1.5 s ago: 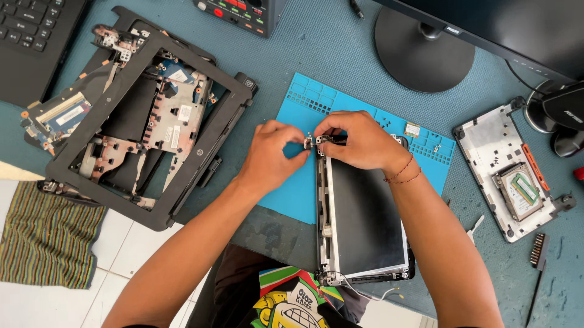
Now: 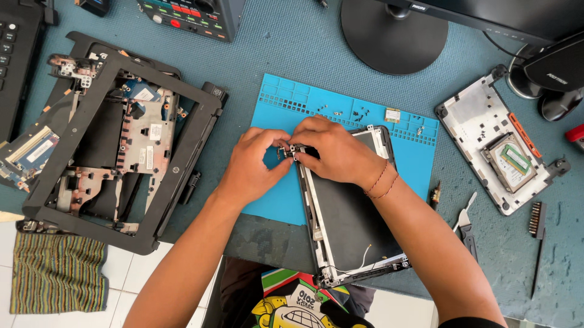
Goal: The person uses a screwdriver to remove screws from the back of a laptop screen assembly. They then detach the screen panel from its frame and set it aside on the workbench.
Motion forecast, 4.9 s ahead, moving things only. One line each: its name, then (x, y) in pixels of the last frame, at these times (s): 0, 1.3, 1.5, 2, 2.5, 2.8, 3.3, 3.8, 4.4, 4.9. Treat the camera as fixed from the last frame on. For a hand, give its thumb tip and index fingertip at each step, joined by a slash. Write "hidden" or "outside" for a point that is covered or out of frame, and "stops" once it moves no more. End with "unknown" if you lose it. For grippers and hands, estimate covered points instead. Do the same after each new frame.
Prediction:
laptop LCD screen panel: (352, 208) (352, 201) (356, 197) (360, 169) (352, 168) (350, 175) (351, 182) (349, 181) stops
black laptop lid with foil lining: (353, 206) (358, 205) (362, 200) (365, 171) (357, 169) (355, 175) (357, 182) (355, 182) stops
left hand: (290, 160)/(289, 138) (291, 163)/(305, 140) (288, 163)/(304, 137) (275, 174)/(280, 147) (272, 195)/(272, 160) (279, 204)/(273, 167) (291, 220)/(274, 178) (294, 221)/(273, 176) (299, 226)/(297, 170) (329, 216)/(336, 209)
right hand: (295, 156)/(292, 146) (378, 271)/(414, 254) (389, 267)/(429, 249) (408, 208)/(449, 182) (407, 196)/(438, 167) (406, 202)/(421, 178) (390, 209)/(422, 180) (386, 208)/(420, 181) (384, 210)/(415, 184) (382, 213)/(414, 192)

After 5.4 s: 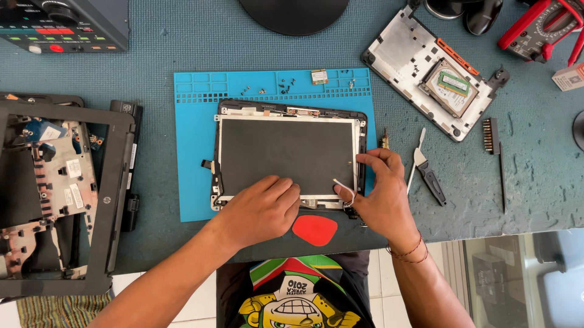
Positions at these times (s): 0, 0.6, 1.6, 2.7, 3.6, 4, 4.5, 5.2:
left hand: (292, 194)/(286, 204) (289, 201)/(289, 202) (285, 203)/(288, 207) (332, 194)/(329, 197) (331, 193)/(331, 198) (335, 190)/(331, 198) (337, 189)/(336, 197) (281, 160)/(266, 126)
right hand: (336, 188)/(360, 159) (359, 206)/(359, 198) (342, 204)/(356, 203) (356, 212)/(360, 214) (404, 254)/(393, 253) (360, 207)/(366, 194) (366, 219)/(370, 175) (362, 192)/(365, 181)

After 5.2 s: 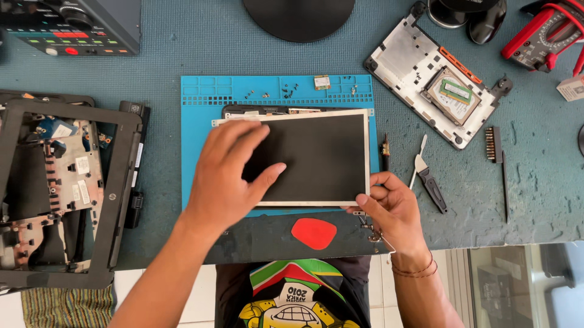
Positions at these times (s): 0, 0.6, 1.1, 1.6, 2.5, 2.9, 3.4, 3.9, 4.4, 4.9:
laptop LCD screen panel: (297, 159) (291, 168) (290, 159) (286, 158) (281, 157) (276, 156) (276, 152) stops
left hand: (280, 163)/(267, 129) (335, 146)/(328, 114) (335, 135)/(330, 110) (325, 125)/(321, 104) (319, 117)/(315, 102) (316, 117)/(313, 100) (316, 112)/(314, 97) stops
right hand: (361, 197)/(364, 186) (377, 194)/(370, 189) (338, 210)/(343, 209) (315, 214)/(323, 205) (296, 202)/(316, 210) (338, 204)/(327, 185) (305, 236)/(311, 224) (290, 202)/(292, 206) (291, 198)/(292, 211) (291, 199)/(290, 203)

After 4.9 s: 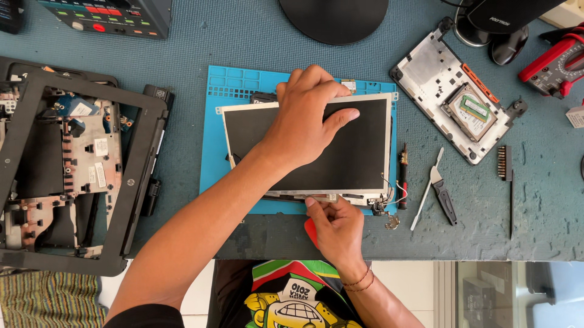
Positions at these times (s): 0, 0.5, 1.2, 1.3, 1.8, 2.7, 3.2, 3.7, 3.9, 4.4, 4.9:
laptop LCD screen panel: (308, 148) (310, 147) (316, 155) (316, 157) (311, 186) (319, 243) (318, 249) (318, 251) (319, 249) (319, 248) (319, 238)
left hand: (356, 114)/(347, 98) (356, 116)/(348, 100) (367, 117)/(357, 114) (372, 122)/(362, 119) (370, 176)/(392, 189) (360, 284)/(340, 295) (356, 297)/(345, 298) (357, 301)/(348, 296) (356, 303)/(349, 295) (358, 300)/(345, 293) (340, 303)/(352, 277)
right hand: (312, 198)/(310, 202) (308, 200)/(307, 202) (446, 202)/(455, 180) (397, 195)/(406, 158) (371, 192)/(369, 183) (375, 221)/(379, 211) (360, 214)/(349, 207) (344, 207)/(329, 220) (343, 202)/(336, 220) (361, 202)/(349, 205) (425, 199)/(433, 203)

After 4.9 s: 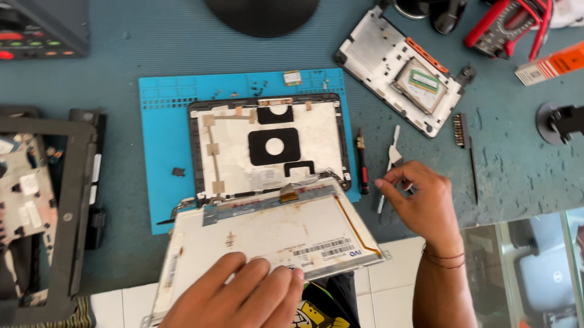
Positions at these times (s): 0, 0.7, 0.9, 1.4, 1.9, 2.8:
laptop LCD screen panel: (265, 245) (255, 221) (251, 215) (256, 215) (268, 231) (265, 255)
thin silver metal spudger: (388, 169) (388, 169) (388, 169) (389, 175) (405, 171) (361, 179)
left hand: (294, 308)/(301, 280) (286, 272)/(287, 241) (285, 246)/(262, 237) (283, 267)/(290, 236) (317, 288)/(320, 251) (330, 300)/(323, 288)
right hand: (380, 182)/(388, 184) (397, 180)/(404, 173) (386, 181)/(390, 180) (387, 180)/(388, 187) (403, 179)/(402, 164) (347, 190)/(351, 186)

